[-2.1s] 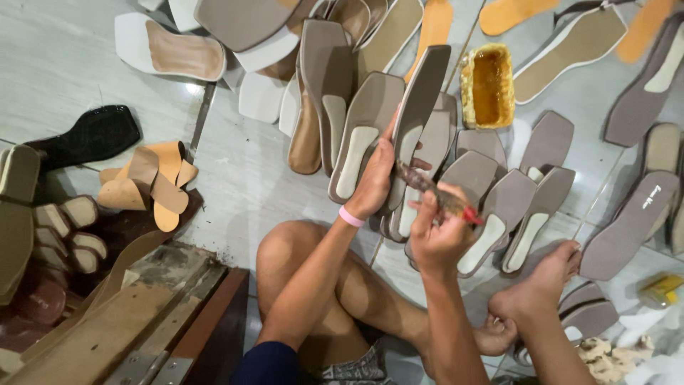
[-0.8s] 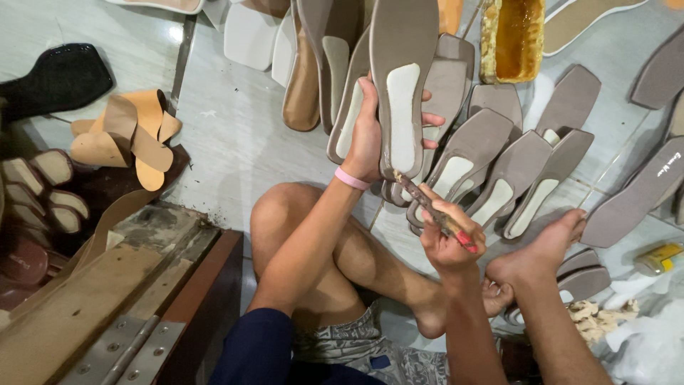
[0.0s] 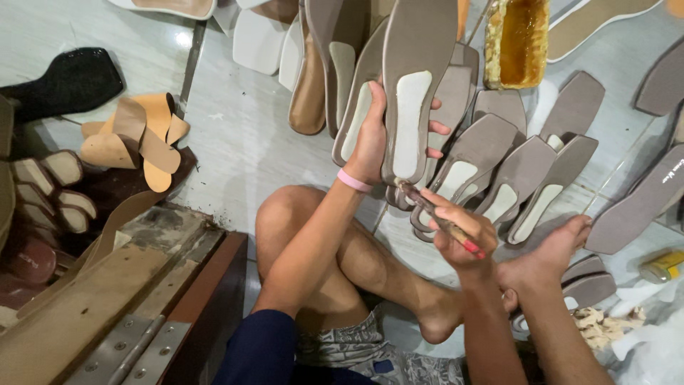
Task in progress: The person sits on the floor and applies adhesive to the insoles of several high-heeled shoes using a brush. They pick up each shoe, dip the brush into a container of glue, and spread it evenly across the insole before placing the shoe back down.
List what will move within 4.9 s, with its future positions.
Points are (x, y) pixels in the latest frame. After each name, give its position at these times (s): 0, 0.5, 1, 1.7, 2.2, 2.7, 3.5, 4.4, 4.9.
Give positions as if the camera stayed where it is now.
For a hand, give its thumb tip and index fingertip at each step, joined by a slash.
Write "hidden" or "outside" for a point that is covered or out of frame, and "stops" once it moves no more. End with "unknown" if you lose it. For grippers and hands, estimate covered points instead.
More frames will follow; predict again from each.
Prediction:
glue brush with red-tipped handle: (440, 219) (496, 198) (479, 147) (523, 131) (527, 126) (499, 163) (535, 47) (611, 68) (524, 114)
taupe insole with white pad: (415, 77) (433, 83) (447, 89) (451, 106) (451, 108) (431, 93) (430, 83) stops
left hand: (368, 83)/(428, 80) (384, 92)/(435, 84) (402, 108)/(429, 73) (402, 99)/(449, 102) (401, 97)/(456, 112) (380, 88)/(439, 98) (387, 80)/(429, 80) stops
right hand: (430, 216)/(450, 206) (479, 197)/(490, 181) (466, 142)/(482, 127) (511, 129)/(530, 115) (525, 125)/(534, 114) (499, 168)/(507, 156) (529, 51)/(538, 39) (607, 68)/(615, 59) (524, 116)/(540, 101)

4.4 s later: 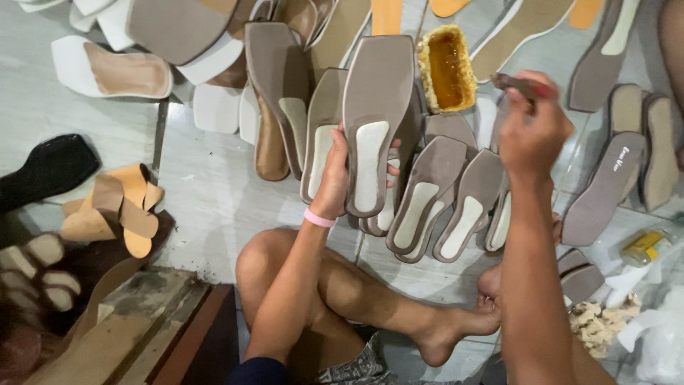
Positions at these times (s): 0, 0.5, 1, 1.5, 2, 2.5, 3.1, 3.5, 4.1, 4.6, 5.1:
glue brush with red-tipped handle: (524, 87) (458, 137) (431, 153) (419, 202) (417, 164) (406, 219) (393, 245) (408, 233) (432, 214) (434, 192) (446, 135)
taupe insole with white pad: (375, 124) (375, 122) (369, 121) (358, 118) (366, 121) (355, 118) (362, 120) (364, 121) (354, 119) (367, 125) (381, 130)
left hand: (333, 128)/(375, 120) (333, 128)/(373, 120) (330, 128)/(374, 129) (317, 127)/(371, 122) (327, 128)/(377, 127) (317, 127)/(366, 122) (325, 127)/(375, 126) (329, 128)/(378, 128) (318, 131)/(369, 122) (328, 138)/(377, 131) (341, 141)/(389, 142)
right hand: (520, 87)/(524, 79) (456, 139)/(469, 124) (423, 154)/(434, 141) (412, 204)/(420, 193) (407, 167)/(420, 155) (396, 218)/(406, 209) (388, 245)/(390, 232) (403, 233)/(407, 221) (426, 213)/(434, 198) (425, 191)/(435, 178) (431, 135)/(445, 120)

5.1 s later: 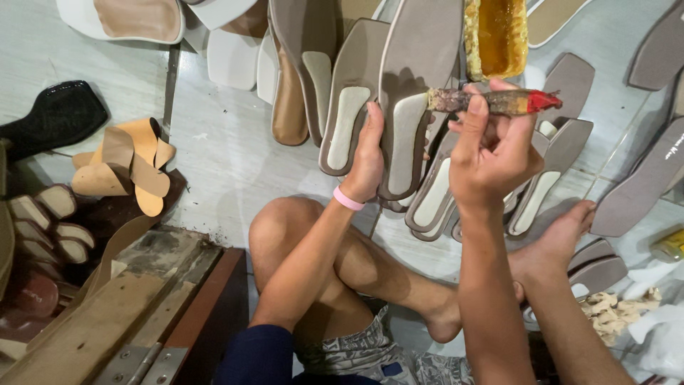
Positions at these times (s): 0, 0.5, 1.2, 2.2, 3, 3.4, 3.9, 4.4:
glue brush with red-tipped handle: (494, 102) (422, 194) (443, 181) (485, 181) (530, 114) (536, 30) (544, 22) (573, 26)
left hand: (369, 102)/(421, 106) (368, 99)/(418, 106) (365, 95)/(420, 103) (374, 103)/(410, 94) (378, 109)/(409, 88) (363, 94)/(405, 75) (363, 94)/(404, 79) (364, 92)/(408, 80)
right hand: (476, 100)/(495, 83) (418, 190)/(423, 180) (445, 178)/(439, 170) (473, 180)/(487, 163) (528, 113)/(543, 95) (530, 35)/(538, 19) (538, 23)/(549, 7) (563, 25)/(576, 12)

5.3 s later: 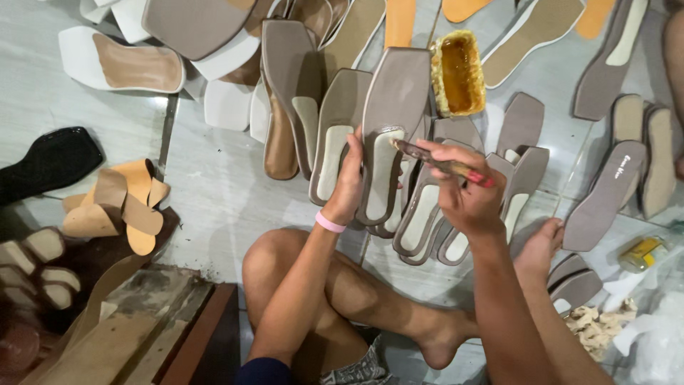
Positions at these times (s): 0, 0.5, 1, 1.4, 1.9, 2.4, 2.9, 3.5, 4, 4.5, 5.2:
glue brush with red-tipped handle: (444, 164) (416, 235) (415, 175) (415, 234) (407, 230) (402, 239) (433, 206) (451, 245) (433, 261) (443, 181) (584, 211)
taupe insole with white pad: (390, 133) (389, 132) (395, 134) (395, 134) (388, 133) (388, 131) (402, 135) (401, 135) (402, 136) (413, 143) (408, 139)
left hand: (349, 135)/(380, 120) (350, 129)/(393, 131) (356, 134)/(392, 129) (359, 133)/(401, 135) (352, 129)/(401, 135) (352, 130)/(399, 134) (364, 133)/(409, 140) (364, 132)/(410, 140) (365, 134)/(411, 139) (376, 143)/(412, 150) (373, 132)/(416, 145)
right hand: (434, 165)/(442, 154) (417, 236)/(410, 225) (410, 168)/(413, 161) (414, 238)/(408, 226) (403, 225)/(404, 222) (407, 232)/(399, 227) (425, 201)/(430, 193) (435, 236)/(438, 228) (419, 250)/(430, 245) (436, 177)/(441, 168) (562, 212)/(577, 193)

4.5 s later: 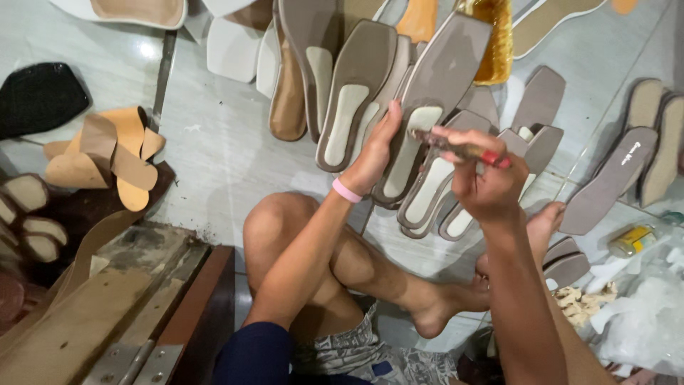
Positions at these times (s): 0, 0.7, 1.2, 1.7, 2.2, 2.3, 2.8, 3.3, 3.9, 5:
glue brush with red-tipped handle: (462, 148) (610, 186) outside outside (558, 201) (548, 188) (547, 195) (548, 198) stops
taupe insole with white pad: (430, 107) (424, 103) (385, 181) (406, 268) (428, 186) (433, 171) (458, 160) (474, 171) stops
left hand: (391, 104)/(427, 115) (388, 92)/(430, 110) (354, 164)/(390, 179) (387, 254)/(402, 256) (408, 170)/(407, 161) (415, 155)/(411, 149) (446, 160)/(429, 140) (391, 210)/(375, 172) (406, 212)/(384, 182) (432, 225)/(411, 193)
right hand: (454, 143)/(461, 134) (585, 186)/(605, 167) outside outside (520, 204)/(554, 198) (508, 199)/(536, 189) (511, 204)/(541, 195) (515, 208)/(542, 200) (516, 207)/(539, 198) (520, 211)/(542, 203)

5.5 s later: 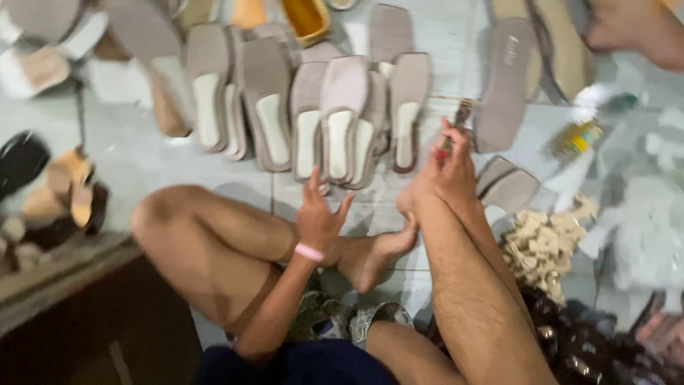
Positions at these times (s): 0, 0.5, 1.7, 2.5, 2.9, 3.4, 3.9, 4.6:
glue brush with red-tipped handle: (453, 133) (531, 226) (527, 218) (460, 109) (442, 102) outside outside outside
taupe insole with white pad: (506, 199) (506, 199) (509, 178) (395, 80) (237, 25) (222, 7) (207, 2) outside
taupe insole with white pad: (491, 175) (491, 175) (491, 159) (491, 166) (491, 169) (491, 169) hidden hidden
left hand: (354, 196)/(312, 166) (349, 239)/(349, 221) (355, 233)/(356, 221) (410, 142)/(410, 111) (268, 57)/(259, 33) (258, 42)/(246, 24) (222, 34)/(224, 16) (206, 32)/(227, 15)
right hand: (433, 148)/(445, 131) (472, 140)/(483, 141) (462, 119)/(471, 126) (411, 151)/(451, 126) (430, 135)/(426, 101) outside outside (326, 1)/outside

